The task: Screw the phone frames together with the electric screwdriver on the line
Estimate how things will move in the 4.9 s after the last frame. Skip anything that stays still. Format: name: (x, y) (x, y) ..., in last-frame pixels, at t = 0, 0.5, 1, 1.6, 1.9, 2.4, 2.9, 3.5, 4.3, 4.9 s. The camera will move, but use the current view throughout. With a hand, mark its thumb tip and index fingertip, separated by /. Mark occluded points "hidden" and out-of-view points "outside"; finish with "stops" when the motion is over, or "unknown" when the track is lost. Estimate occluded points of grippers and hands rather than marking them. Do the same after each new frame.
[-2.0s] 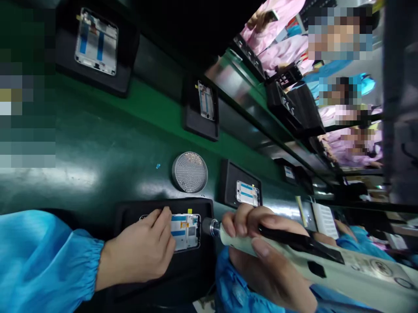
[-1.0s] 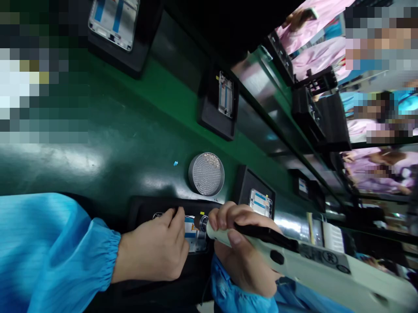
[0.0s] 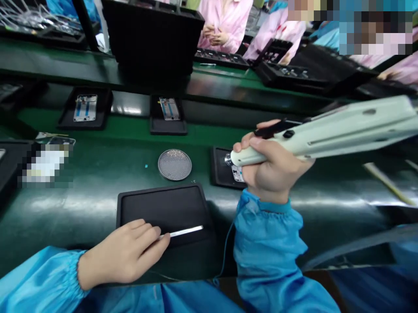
white electric screwdriver: (320, 135) (387, 134) (386, 133) (374, 133) (372, 133) (373, 132) (356, 132) (374, 139) (376, 136) (404, 137)
phone frame with blue strips: (167, 235) (158, 232) (159, 236) (161, 236) (161, 234) (161, 233) (155, 212) (183, 124) (189, 115) (189, 115)
black foam tray: (165, 219) (165, 219) (165, 219) (165, 219) (165, 219) (165, 219) (160, 220) (187, 128) (188, 119) (188, 119)
black foam tray: (232, 168) (232, 168) (232, 168) (232, 168) (232, 168) (232, 168) (232, 168) (232, 168) (244, 168) (246, 167)
left hand: (153, 243)/(168, 236) (153, 244)/(171, 237) (159, 245)/(178, 238) (160, 248)/(179, 239) (164, 246)/(186, 235) (163, 244)/(185, 233) (157, 190)/(153, 191) (183, 116)/(178, 113) (218, 188)/(216, 180) (217, 182)/(217, 174)
right hand: (253, 137)/(266, 131) (287, 131)/(309, 130) (288, 131)/(309, 128) (281, 130)/(299, 127) (279, 134)/(296, 126) (281, 135)/(296, 126) (277, 132)/(292, 124) (321, 124)/(333, 121) (326, 124)/(335, 121) (352, 124)/(348, 122)

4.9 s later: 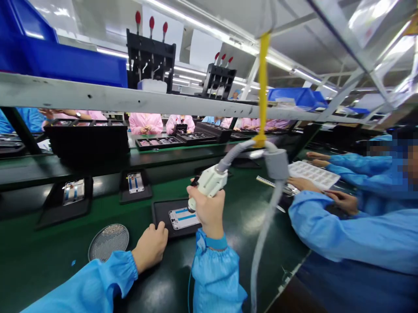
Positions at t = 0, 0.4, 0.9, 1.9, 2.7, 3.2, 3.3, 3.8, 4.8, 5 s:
white electric screwdriver: (209, 185) (230, 185) (167, 198) (108, 217) (88, 261) (88, 268) stops
phone frame with blue strips: (185, 217) (164, 227) outside outside outside outside stops
black foam tray: (182, 218) (154, 233) outside outside stops
left hand: (166, 245)/(164, 235) (110, 281)/(113, 280) outside outside outside outside outside outside stops
right hand: (189, 184)/(191, 182) (202, 184)/(211, 184) (147, 204)/(153, 198) (97, 225)/(99, 220) (87, 275)/(85, 257) (86, 285)/(85, 266) (86, 284)/(85, 266) (85, 284)/(84, 267) (85, 286)/(82, 274) (86, 286)/(83, 276)

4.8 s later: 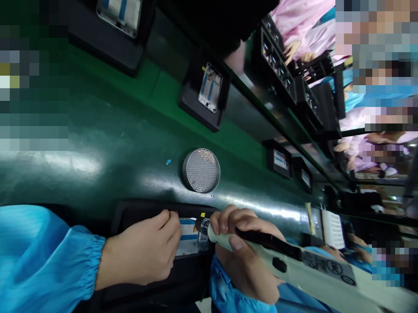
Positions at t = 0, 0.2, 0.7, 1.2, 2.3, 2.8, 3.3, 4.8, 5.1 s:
white electric screwdriver: (307, 267) (307, 268) outside outside outside outside outside (408, 223) (398, 214)
phone frame with blue strips: (181, 238) (181, 238) (176, 228) (173, 246) (170, 243) (170, 245) (170, 241) (162, 179) (228, 94)
black foam tray: (166, 250) (166, 250) (166, 250) (166, 250) (166, 250) (166, 250) (166, 250) (171, 185) (233, 103)
left hand: (176, 259)/(177, 232) (177, 259)/(177, 233) (172, 247)/(183, 224) (184, 285)/(203, 275) (192, 288)/(210, 272) (192, 290)/(212, 272) (188, 281)/(215, 265) (183, 167)/(172, 168) (247, 99)/(243, 87)
right hand: (230, 233)/(243, 227) (231, 234)/(242, 229) (314, 211)/(339, 201) outside outside outside outside (384, 197)/(387, 197) (392, 197)/(374, 195)

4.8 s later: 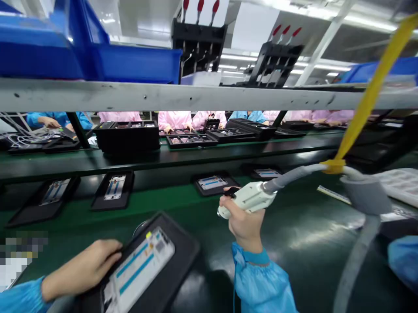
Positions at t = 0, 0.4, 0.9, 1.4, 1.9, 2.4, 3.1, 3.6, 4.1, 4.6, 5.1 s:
white electric screwdriver: (248, 199) (248, 196) (235, 189) (237, 177) (277, 186) (229, 195) (166, 208) (165, 209) (167, 210) (164, 233) (138, 261)
phone frame with blue strips: (138, 271) (167, 178) (163, 180) stops
black foam tray: (140, 271) (171, 181) (166, 182) stops
phone frame with blue strips: (212, 183) (212, 183) (200, 197) (183, 218) (155, 251) outside outside outside outside stops
black foam tray: (214, 184) (214, 184) (203, 200) (187, 222) (165, 254) outside outside stops
left hand: (121, 249)/(122, 254) (165, 181)/(161, 177) unknown
right hand: (221, 195)/(230, 192) (228, 191)/(232, 193) (223, 194)/(228, 196) (233, 183)/(237, 177) (257, 183)/(264, 179) (206, 195)/(214, 186) (153, 213)/(155, 206) (153, 214)/(155, 209) (157, 214)/(157, 206) (162, 233)/(159, 220) (133, 273)/(129, 256)

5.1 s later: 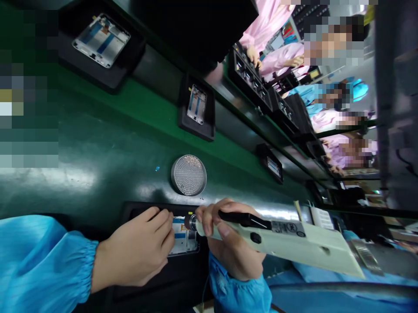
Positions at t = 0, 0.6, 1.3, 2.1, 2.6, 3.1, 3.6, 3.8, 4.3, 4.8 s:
white electric screwdriver: (274, 238) (261, 232) (277, 238) (416, 261) (407, 230) outside outside outside outside outside
phone frame with blue strips: (172, 235) (171, 235) (172, 237) (167, 231) (184, 258) (181, 266) stops
left hand: (172, 256)/(173, 229) (172, 257)/(173, 229) (172, 259)/(172, 229) (167, 249)/(174, 218) (176, 282)/(191, 263) (176, 293)/(190, 276) (176, 288)/(198, 273) (182, 287)/(203, 271) (186, 292)/(198, 275) (185, 286)/(201, 271)
right hand: (221, 227)/(230, 210) (210, 222)/(220, 207) (222, 220)/(231, 208) (312, 221)/(332, 214) (323, 201)/(343, 200) (355, 214)/(390, 221) (364, 219)/(395, 224) (368, 219)/(386, 223) (371, 220)/(394, 226) (367, 220)/(392, 222)

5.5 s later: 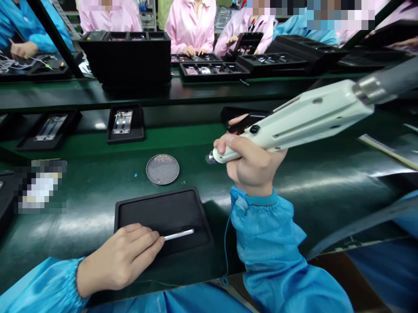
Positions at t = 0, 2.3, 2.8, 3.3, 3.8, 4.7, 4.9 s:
white electric screwdriver: (287, 124) (296, 106) (303, 98) (251, 114) (166, 134) (156, 143) (167, 128)
phone frame with blue strips: (161, 238) (176, 121) stops
phone frame with blue strips: hidden (231, 117) (209, 146) (148, 229) (146, 211) (148, 214) (149, 217)
black foam tray: (234, 116) (238, 114) (204, 164) (158, 232) (158, 224) stops
left hand: (149, 252)/(164, 242) (218, 127)/(216, 120) unknown
right hand: (227, 137)/(234, 131) (282, 110)/(278, 104) (280, 104)/(281, 101) (232, 116)/(234, 109) (149, 143)/(154, 137) (144, 150)/(147, 143) (157, 139)/(157, 129)

